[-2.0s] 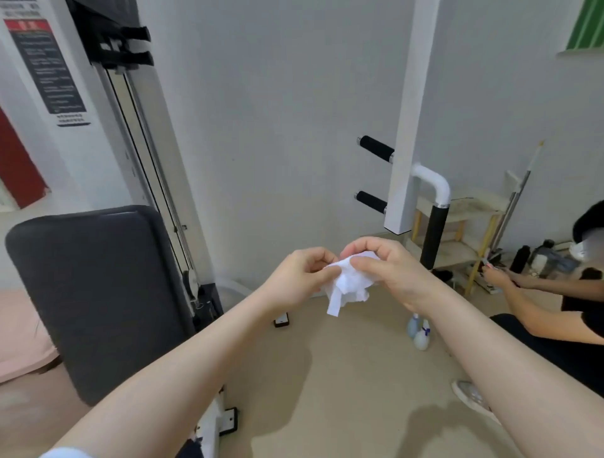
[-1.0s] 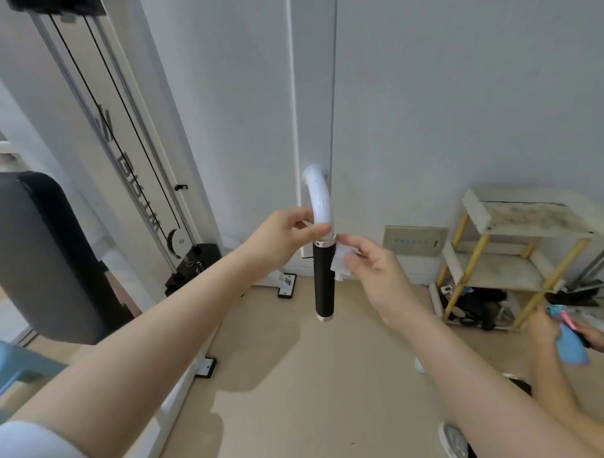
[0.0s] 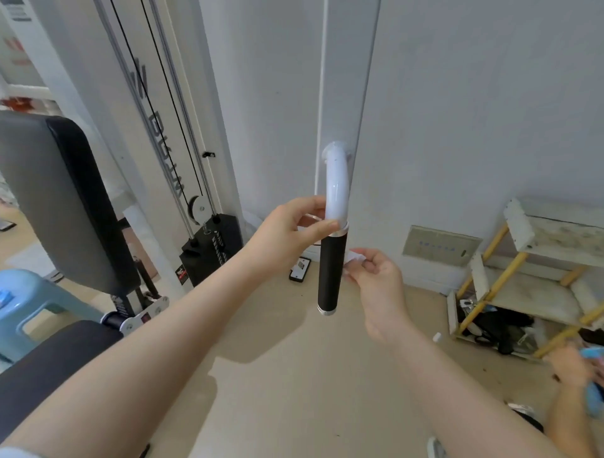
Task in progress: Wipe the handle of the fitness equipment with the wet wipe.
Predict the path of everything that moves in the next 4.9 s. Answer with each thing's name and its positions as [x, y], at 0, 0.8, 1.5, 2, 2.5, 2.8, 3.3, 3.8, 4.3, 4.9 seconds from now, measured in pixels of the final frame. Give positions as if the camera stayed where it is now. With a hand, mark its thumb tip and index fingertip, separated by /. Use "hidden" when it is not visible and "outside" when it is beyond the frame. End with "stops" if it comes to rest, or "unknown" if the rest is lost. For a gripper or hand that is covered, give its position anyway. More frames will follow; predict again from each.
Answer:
white wet wipe: [353, 258] [331, 283] [329, 302] [337, 271] [315, 254] [326, 255] [341, 270] [336, 272] [332, 274] [367, 249]
left hand: [339, 220]/[347, 209] [331, 221]/[339, 210] [328, 221]/[338, 210] [328, 221]/[338, 209] [333, 223]/[341, 216] [345, 185]/[351, 215] [326, 187]/[349, 215] [334, 229]/[330, 213] [349, 224]/[344, 217] [348, 231]/[357, 216]
right hand: [349, 257]/[349, 250] [330, 275]/[331, 281] [314, 304]/[331, 296] [337, 273]/[330, 275] [326, 262]/[323, 267] [349, 263]/[336, 262] [361, 275]/[352, 279] [327, 228]/[314, 222] [345, 260]/[330, 266] [354, 255]/[353, 242]

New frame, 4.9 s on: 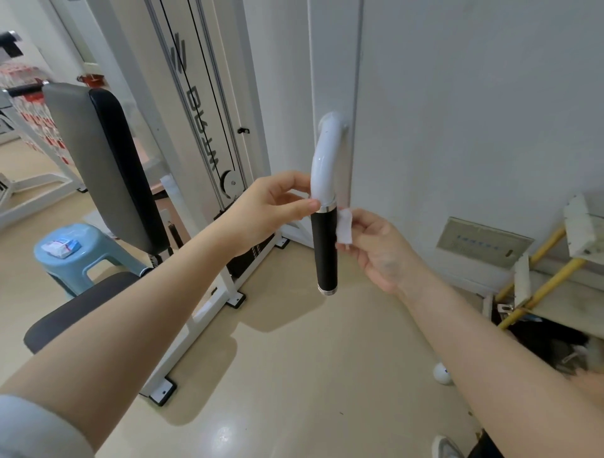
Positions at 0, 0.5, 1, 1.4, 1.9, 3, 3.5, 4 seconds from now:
white wet wipe: [344, 227] [311, 267] [299, 274] [301, 247] [294, 278] [296, 297] [311, 285] [379, 161]
left hand: [317, 204]/[328, 190] [296, 206]/[303, 187] [288, 205]/[292, 188] [296, 210]/[300, 196] [300, 210]/[305, 197] [272, 269]/[270, 275] [280, 257]/[295, 273] [357, 137]/[361, 141]
right hand: [332, 232]/[329, 218] [312, 261]/[312, 253] [303, 271]/[300, 271] [314, 254]/[313, 266] [319, 288]/[312, 297] [285, 277]/[288, 274] [307, 284]/[302, 259] [370, 161]/[372, 164]

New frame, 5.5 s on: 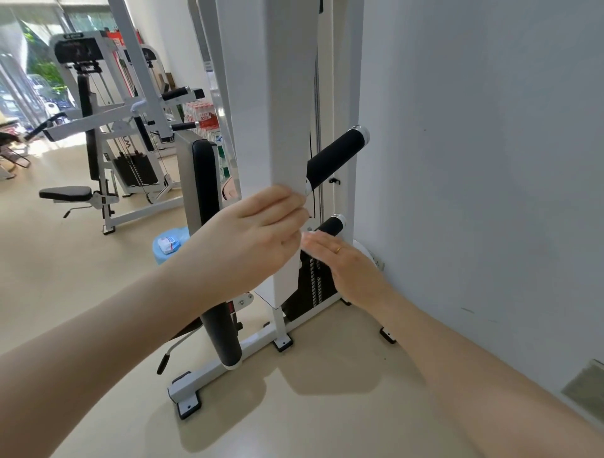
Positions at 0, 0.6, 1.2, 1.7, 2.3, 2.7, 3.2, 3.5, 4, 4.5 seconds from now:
white wet wipe: [306, 235] [311, 259] hidden hidden [316, 274] [344, 251] [330, 237] [381, 134] [372, 143] [364, 151]
left hand: [284, 215]/[286, 224] [264, 219]/[277, 219] [275, 230]/[280, 240] [284, 238]/[286, 249] [286, 235]/[285, 246] [289, 232]/[292, 244] [286, 212]/[301, 179] [318, 232]/[273, 105] [311, 238]/[272, 105] [309, 235]/[272, 102]
right hand: [328, 258]/[306, 238] [313, 256]/[304, 248] [288, 265]/[283, 265] [331, 249]/[309, 242] [313, 271]/[305, 260] [344, 253]/[344, 246] [346, 240]/[330, 222] [379, 162]/[363, 126] [352, 211]/[330, 175] [361, 179]/[355, 163]

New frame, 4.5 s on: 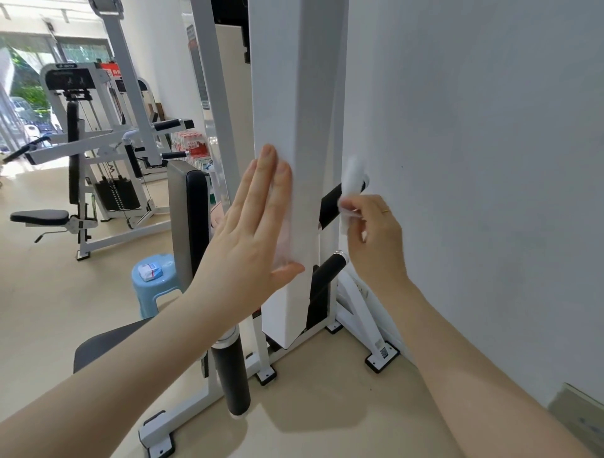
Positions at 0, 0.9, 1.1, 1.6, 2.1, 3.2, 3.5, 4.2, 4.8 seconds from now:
white wet wipe: [351, 189] [334, 186] [344, 181] [346, 183] [331, 230] [330, 195] [330, 185] [335, 195] [382, 191]
left hand: [305, 263]/[279, 152] [300, 256]/[272, 149] [301, 253]/[270, 149] [302, 234]/[273, 149] [306, 238]/[278, 151] [304, 239]/[275, 149] [308, 241]/[278, 152] [321, 245]/[294, 160] [323, 247]/[298, 163]
right hand: [349, 213]/[343, 199] [332, 195]/[329, 187] [352, 178]/[347, 170] [354, 191]/[350, 180] [322, 223]/[315, 214] [328, 199]/[310, 204] [359, 179]/[342, 175] [359, 195]/[339, 193] [395, 205]/[382, 192]

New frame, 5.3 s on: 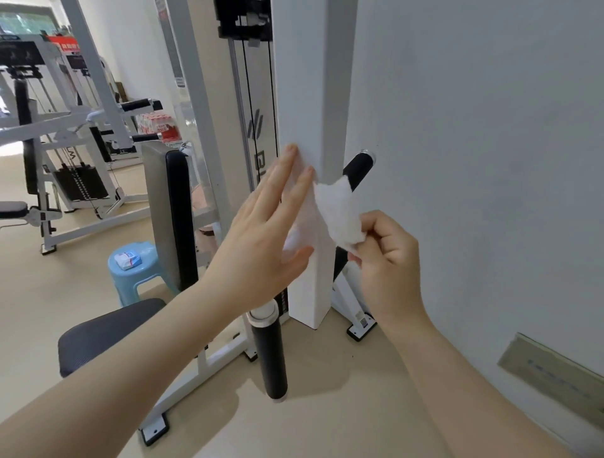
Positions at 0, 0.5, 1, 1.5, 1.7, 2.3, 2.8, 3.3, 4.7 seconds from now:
white wet wipe: [340, 213] [49, 338] outside outside outside outside outside outside outside
left hand: [314, 242]/[311, 166] [68, 338]/[76, 336] outside outside outside outside outside outside outside
right hand: [357, 236]/[346, 240] [125, 326]/[84, 335] outside outside outside outside outside outside outside

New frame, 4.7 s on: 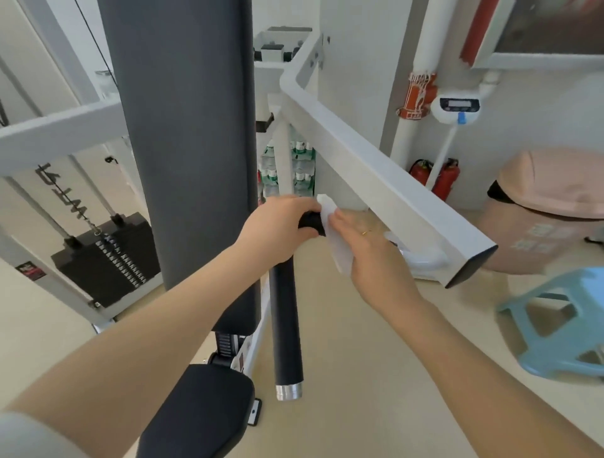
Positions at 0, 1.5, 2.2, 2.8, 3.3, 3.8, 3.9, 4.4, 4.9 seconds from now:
white wet wipe: [335, 234] [298, 234] [285, 252] [280, 295] [282, 259] [340, 238] [340, 240] [343, 247] [336, 240]
left hand: [316, 226]/[323, 207] [292, 258]/[284, 249] [280, 271]/[277, 262] [237, 257]/[255, 251] [242, 245]/[259, 253] [288, 240]/[284, 216] [290, 237]/[286, 210] [295, 233]/[290, 212] [293, 237]/[279, 219]
right hand: [351, 247]/[331, 212] [307, 237]/[280, 209] [293, 247]/[268, 244] [298, 338]/[277, 347] [292, 262]/[272, 267] [348, 236]/[344, 214] [352, 248]/[341, 205] [340, 235]/[343, 219] [338, 241]/[332, 214]

